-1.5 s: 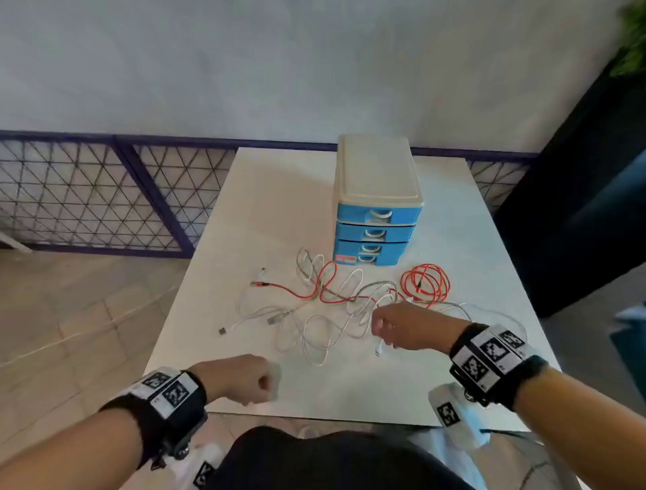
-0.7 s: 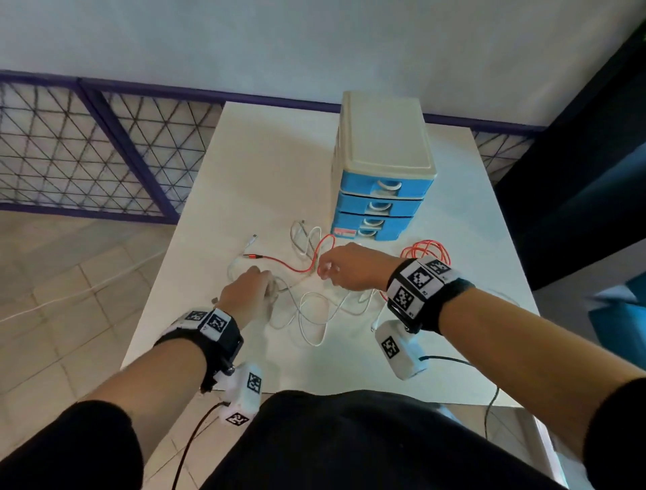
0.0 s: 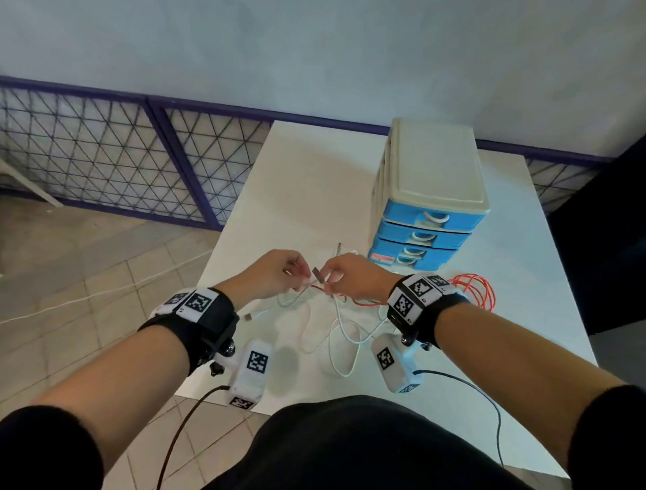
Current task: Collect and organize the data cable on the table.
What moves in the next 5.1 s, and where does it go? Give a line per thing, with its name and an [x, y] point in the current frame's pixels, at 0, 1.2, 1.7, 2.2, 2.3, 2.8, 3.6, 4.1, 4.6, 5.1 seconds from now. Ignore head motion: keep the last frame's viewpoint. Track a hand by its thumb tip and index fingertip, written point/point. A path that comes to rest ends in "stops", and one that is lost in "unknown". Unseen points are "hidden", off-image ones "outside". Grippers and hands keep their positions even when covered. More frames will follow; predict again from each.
bunch of red, white and grey data cables: [333, 301] [369, 283] [374, 297] [374, 287] [372, 287] [354, 300] [379, 300] [344, 302] [351, 311] [367, 297]
left hand: [307, 281]/[307, 277] [333, 212]/[338, 216] [318, 231]/[325, 239] [319, 242]/[324, 245] [327, 239]/[330, 240] [352, 265]/[353, 266] [330, 255]/[337, 257] [346, 259]/[347, 265] [254, 323]/[259, 309] [305, 268]/[306, 263]
right hand: [327, 290]/[322, 281] [357, 211]/[345, 216] [385, 220]/[377, 221] [362, 230]/[364, 236] [362, 225]/[365, 232] [358, 232]/[348, 231] [373, 244]/[366, 250] [348, 223]/[339, 229] [355, 224]/[353, 228] [358, 221]/[351, 233]

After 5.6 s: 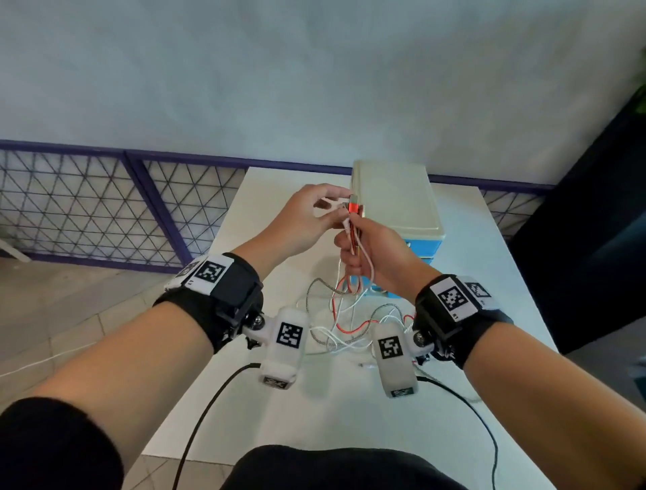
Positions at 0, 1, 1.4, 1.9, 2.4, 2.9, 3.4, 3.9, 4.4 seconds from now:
bunch of red, white and grey data cables: [349, 288] [392, 322] [393, 326] [395, 319] [397, 310] [390, 265] [393, 252] [388, 251] [372, 246]
left hand: [344, 209]/[350, 193] [375, 315]/[375, 321] [375, 324]/[375, 316] [414, 282]/[419, 310] [426, 285]/[407, 315] [385, 266]/[372, 287] [377, 229]/[372, 251] [391, 216]/[400, 220] [374, 197]/[366, 235]
right hand: [349, 214]/[338, 226] [414, 230]/[404, 248] [418, 236]/[404, 245] [413, 228]/[401, 230] [426, 211]/[411, 231] [469, 161]/[449, 180] [410, 183]/[395, 198] [382, 191]/[359, 209] [378, 206]/[379, 225]

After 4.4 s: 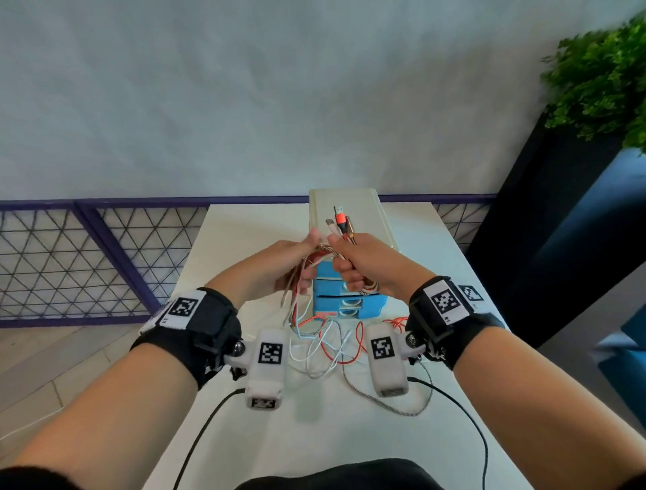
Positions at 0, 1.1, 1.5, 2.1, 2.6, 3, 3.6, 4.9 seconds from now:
bunch of red, white and grey data cables: [328, 273] [343, 261] [340, 273] [338, 278] [338, 275] [343, 265] [345, 279] [340, 260]
left hand: [323, 226]/[322, 263] [325, 254]/[324, 258] [345, 257]/[342, 261] [356, 283]/[342, 304] [313, 272]/[328, 288] [328, 241]/[321, 240] [328, 253]/[312, 242] [303, 236]/[298, 255]
right hand: [329, 234]/[332, 252] [334, 196]/[339, 234] [325, 224]/[331, 239] [344, 190]/[339, 211] [366, 189]/[360, 205] [328, 229]/[315, 244] [323, 249]/[321, 265] [324, 244]/[327, 254]

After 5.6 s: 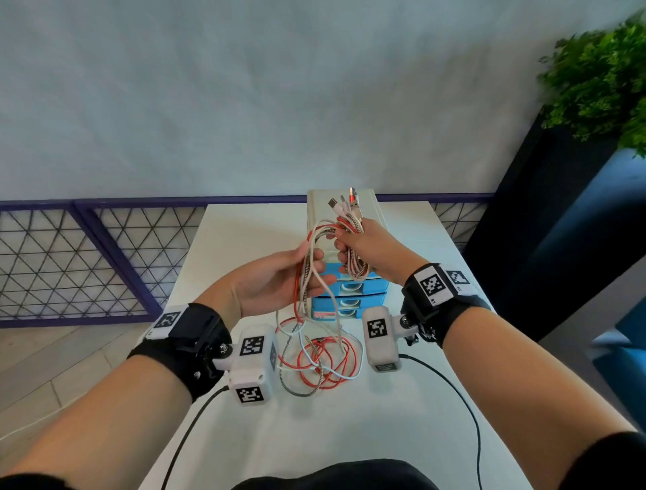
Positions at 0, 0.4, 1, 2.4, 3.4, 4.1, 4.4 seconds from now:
bunch of red, white and grey data cables: [331, 265] [339, 266] [342, 269] [347, 259] [346, 253] [354, 255] [352, 254]
left hand: [313, 241]/[324, 257] [322, 248]/[334, 261] [344, 253]/[340, 265] [304, 305]/[313, 293] [279, 302]/[288, 299] [313, 318]/[317, 324] [303, 312]/[309, 321]
right hand: [333, 231]/[331, 237] [327, 218]/[325, 246] [319, 227]/[323, 249] [358, 173]/[369, 197] [363, 158]/[369, 180] [372, 157]/[377, 177] [368, 160]/[374, 182]

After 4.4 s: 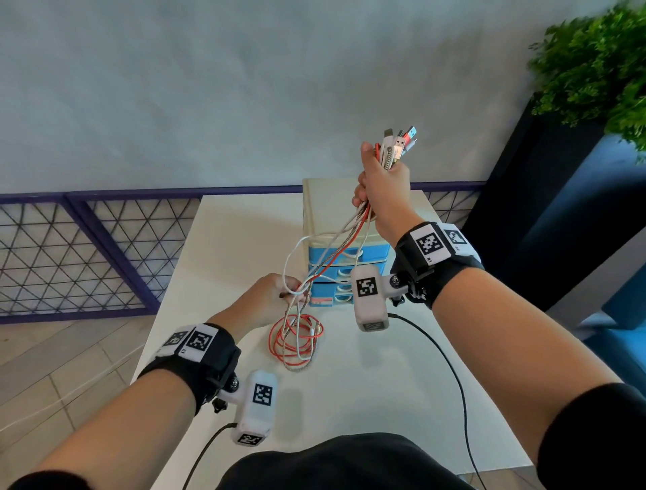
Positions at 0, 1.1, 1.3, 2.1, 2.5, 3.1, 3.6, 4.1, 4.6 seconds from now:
bunch of red, white and grey data cables: [348, 237] [351, 235] [352, 233] [343, 230] [345, 233] [356, 243] [363, 235] [344, 256] [348, 255]
left hand: [301, 295]/[307, 304] [292, 324]/[290, 284] [287, 332]/[291, 293] [344, 249]/[344, 242] [338, 220]/[342, 269] [338, 262]/[341, 292] [319, 250]/[324, 267] [331, 253]/[312, 222] [328, 252]/[319, 251]
right hand: [363, 145]/[369, 167] [374, 144]/[377, 163] [376, 136]/[376, 153] [343, 156]/[349, 175] [358, 162]/[361, 186] [372, 164]/[372, 186] [369, 166]/[375, 186] [320, 225]/[313, 251] [317, 244]/[326, 254]

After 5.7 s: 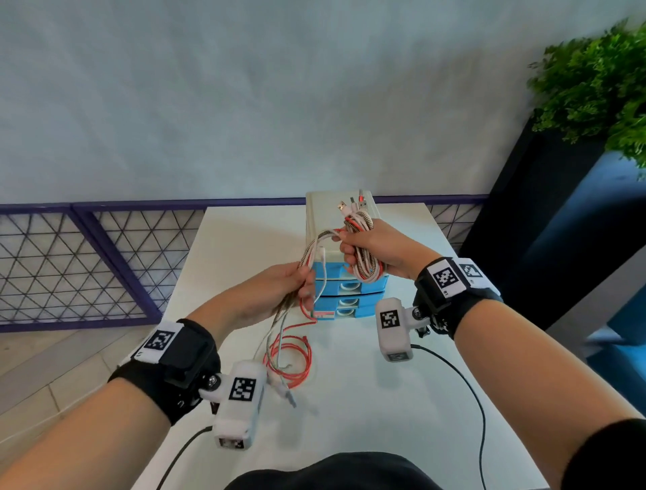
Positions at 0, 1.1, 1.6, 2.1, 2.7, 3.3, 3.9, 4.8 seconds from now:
bunch of red, white and grey data cables: [355, 253] [345, 262] [352, 261] [362, 268] [335, 285] [347, 281] [344, 279] [341, 262]
left hand: [309, 265]/[310, 282] [344, 300]/[333, 317] [341, 301]/[332, 324] [318, 310]/[321, 311] [327, 295]/[317, 250] [300, 224]/[298, 212] [337, 249]/[347, 226] [298, 235]/[310, 237]
right hand: [336, 233]/[334, 241] [330, 222]/[328, 232] [345, 212]/[351, 223] [338, 225]/[347, 235] [305, 276]/[305, 279] [328, 272]/[329, 275] [336, 229]/[318, 253] [326, 249]/[323, 245]

